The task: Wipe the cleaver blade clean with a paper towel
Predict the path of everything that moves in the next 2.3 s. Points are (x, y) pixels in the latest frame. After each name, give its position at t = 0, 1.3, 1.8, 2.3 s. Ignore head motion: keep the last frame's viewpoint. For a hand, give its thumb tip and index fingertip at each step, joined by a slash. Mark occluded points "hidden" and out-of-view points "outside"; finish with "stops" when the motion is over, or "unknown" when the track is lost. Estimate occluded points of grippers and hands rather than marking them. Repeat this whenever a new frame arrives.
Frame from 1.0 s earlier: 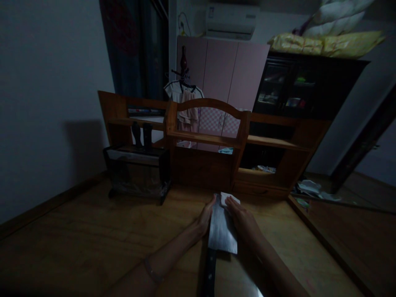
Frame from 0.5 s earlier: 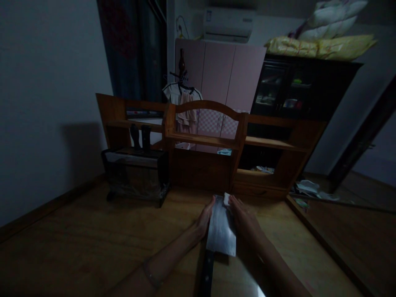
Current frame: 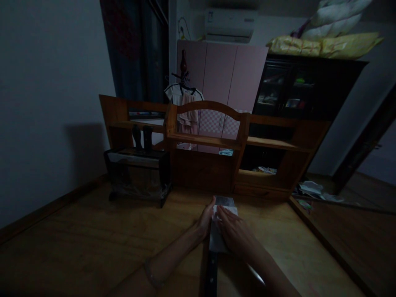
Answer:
white paper towel: (222, 214) (221, 232) (219, 223) (222, 247)
right hand: (224, 224)/(215, 210) (226, 241)/(217, 234) (221, 236)/(212, 227) (231, 249)/(223, 247)

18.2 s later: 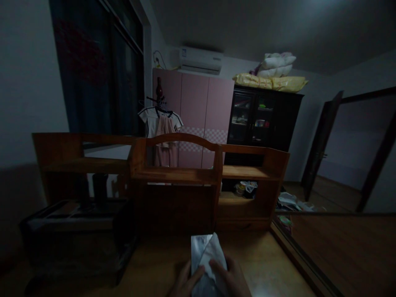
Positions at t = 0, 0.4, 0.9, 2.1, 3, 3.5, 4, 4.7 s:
steel cleaver with black handle: hidden (203, 283) (203, 288) (201, 296) outside outside outside outside
white paper towel: (213, 257) (210, 256) (207, 259) (204, 263) stops
right hand: (214, 258)/(212, 255) (216, 262)/(222, 236) (213, 269)/(207, 255) (207, 292)/(205, 255) (209, 282)/(204, 271) (211, 275)/(206, 267) (209, 278)/(208, 283) (210, 274)/(208, 280)

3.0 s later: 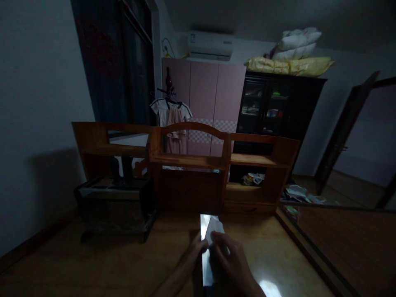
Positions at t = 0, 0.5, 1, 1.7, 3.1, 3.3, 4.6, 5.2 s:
left hand: (209, 243)/(212, 233) (216, 246)/(215, 230) (216, 244)/(214, 229) (216, 243)/(214, 227) (215, 245)/(215, 230) (211, 232)/(214, 228) (210, 237)/(215, 228) (205, 225)/(217, 225)
right hand: (217, 245)/(213, 237) (218, 240)/(215, 235) (217, 242)/(216, 246) (218, 240)/(216, 244) (219, 237)/(216, 242) (219, 238)/(215, 249) (214, 246)/(209, 228) (217, 239)/(216, 221)

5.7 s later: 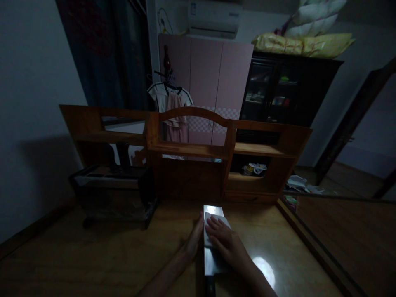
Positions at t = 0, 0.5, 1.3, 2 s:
white paper towel: (215, 227) (221, 219) (217, 222) (221, 219)
right hand: (213, 238)/(206, 224) (225, 227)/(223, 209) (216, 230)/(215, 212) (221, 229)/(223, 211)

